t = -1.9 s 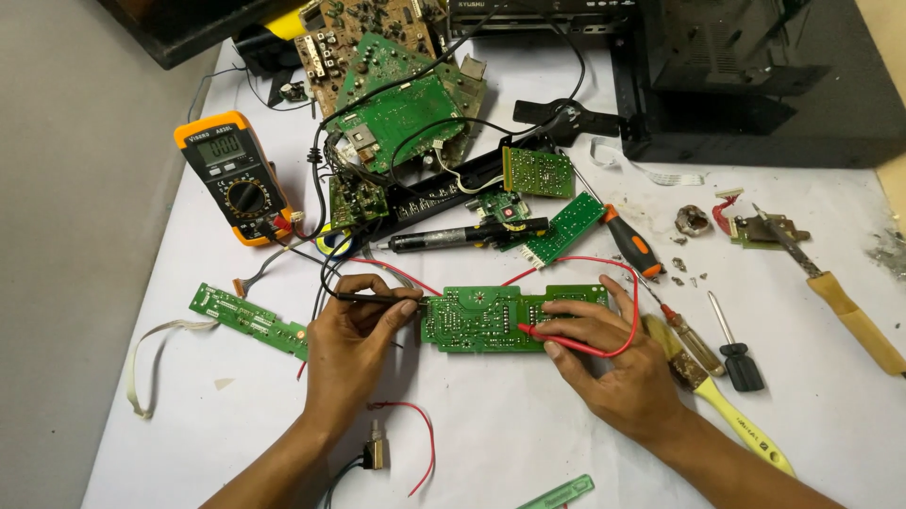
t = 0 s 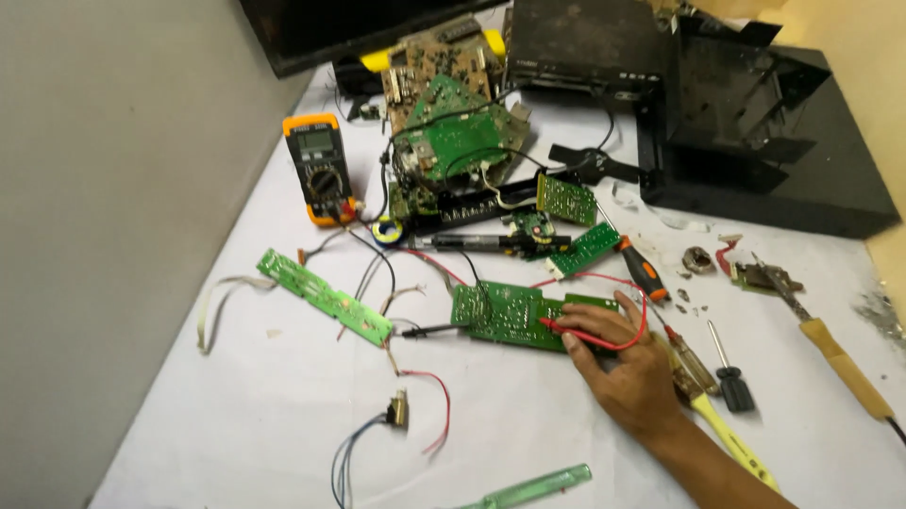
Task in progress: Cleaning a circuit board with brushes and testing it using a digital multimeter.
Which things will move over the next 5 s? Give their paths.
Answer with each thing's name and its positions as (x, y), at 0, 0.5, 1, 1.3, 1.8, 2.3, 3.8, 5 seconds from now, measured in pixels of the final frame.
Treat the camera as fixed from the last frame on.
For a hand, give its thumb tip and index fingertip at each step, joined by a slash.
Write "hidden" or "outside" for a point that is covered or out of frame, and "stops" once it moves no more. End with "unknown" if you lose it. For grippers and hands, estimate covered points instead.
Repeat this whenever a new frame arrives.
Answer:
black multimeter probe: (433, 329) (433, 329) (433, 329) (440, 325) (431, 293) (436, 303) (477, 320) (419, 290)

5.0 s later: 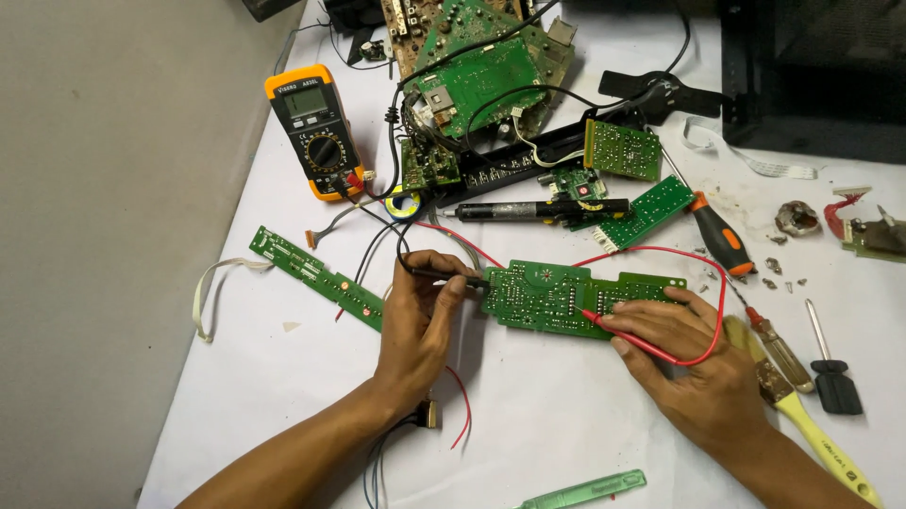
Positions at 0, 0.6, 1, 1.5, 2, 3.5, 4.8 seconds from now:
left hand: (456, 278)/(452, 271) (445, 264)/(438, 260) stops

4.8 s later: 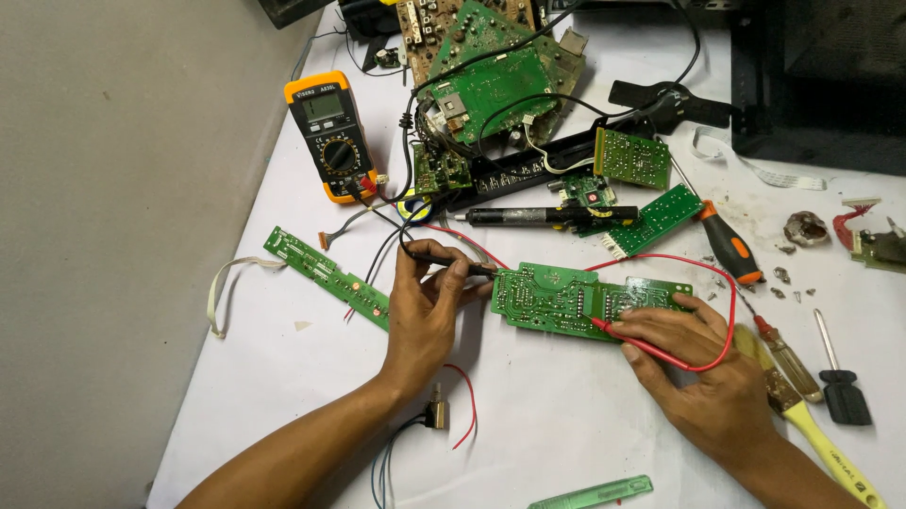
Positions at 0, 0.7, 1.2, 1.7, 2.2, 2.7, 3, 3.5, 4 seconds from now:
red multimeter probe: (631, 341) (634, 341) (633, 342) (633, 342) (632, 341) (634, 342) (626, 354) (615, 369) (617, 370)
right hand: (624, 346)/(615, 330) (625, 347)/(616, 328) (626, 346)/(617, 327) (623, 348)/(618, 329) (623, 349)/(618, 330) (626, 350)/(618, 330) (625, 361)/(605, 341) (619, 384)/(596, 361) (621, 381)/(598, 359)

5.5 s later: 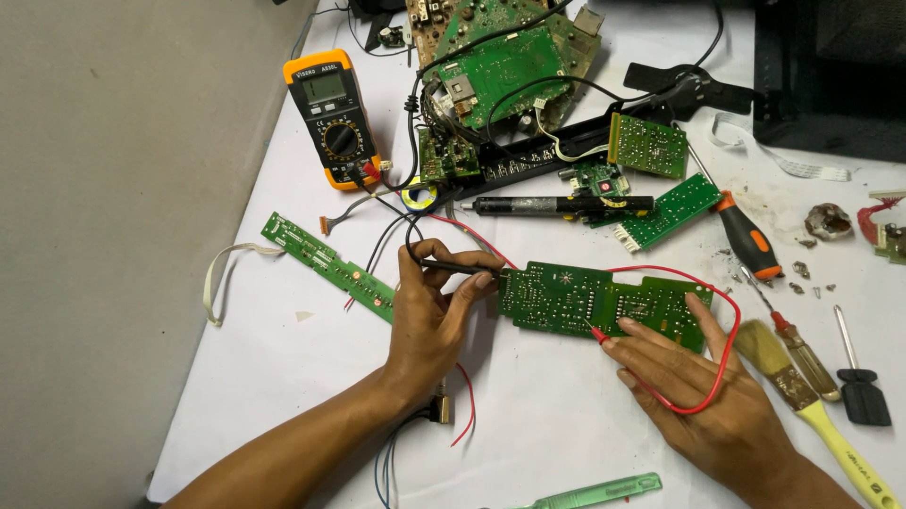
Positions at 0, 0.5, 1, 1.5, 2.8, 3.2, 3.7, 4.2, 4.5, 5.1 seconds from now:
red multimeter probe: (630, 366) (629, 366) (639, 351) stops
left hand: (480, 274)/(449, 271) (480, 274)/(451, 267) (482, 268)/(453, 263) (484, 266)/(455, 259) (484, 265)/(456, 259) (485, 267)/(456, 260) (485, 266)/(455, 263) (486, 265)/(459, 259) stops
right hand: (629, 377)/(610, 356) (630, 378)/(611, 354) (638, 362)/(622, 334) stops

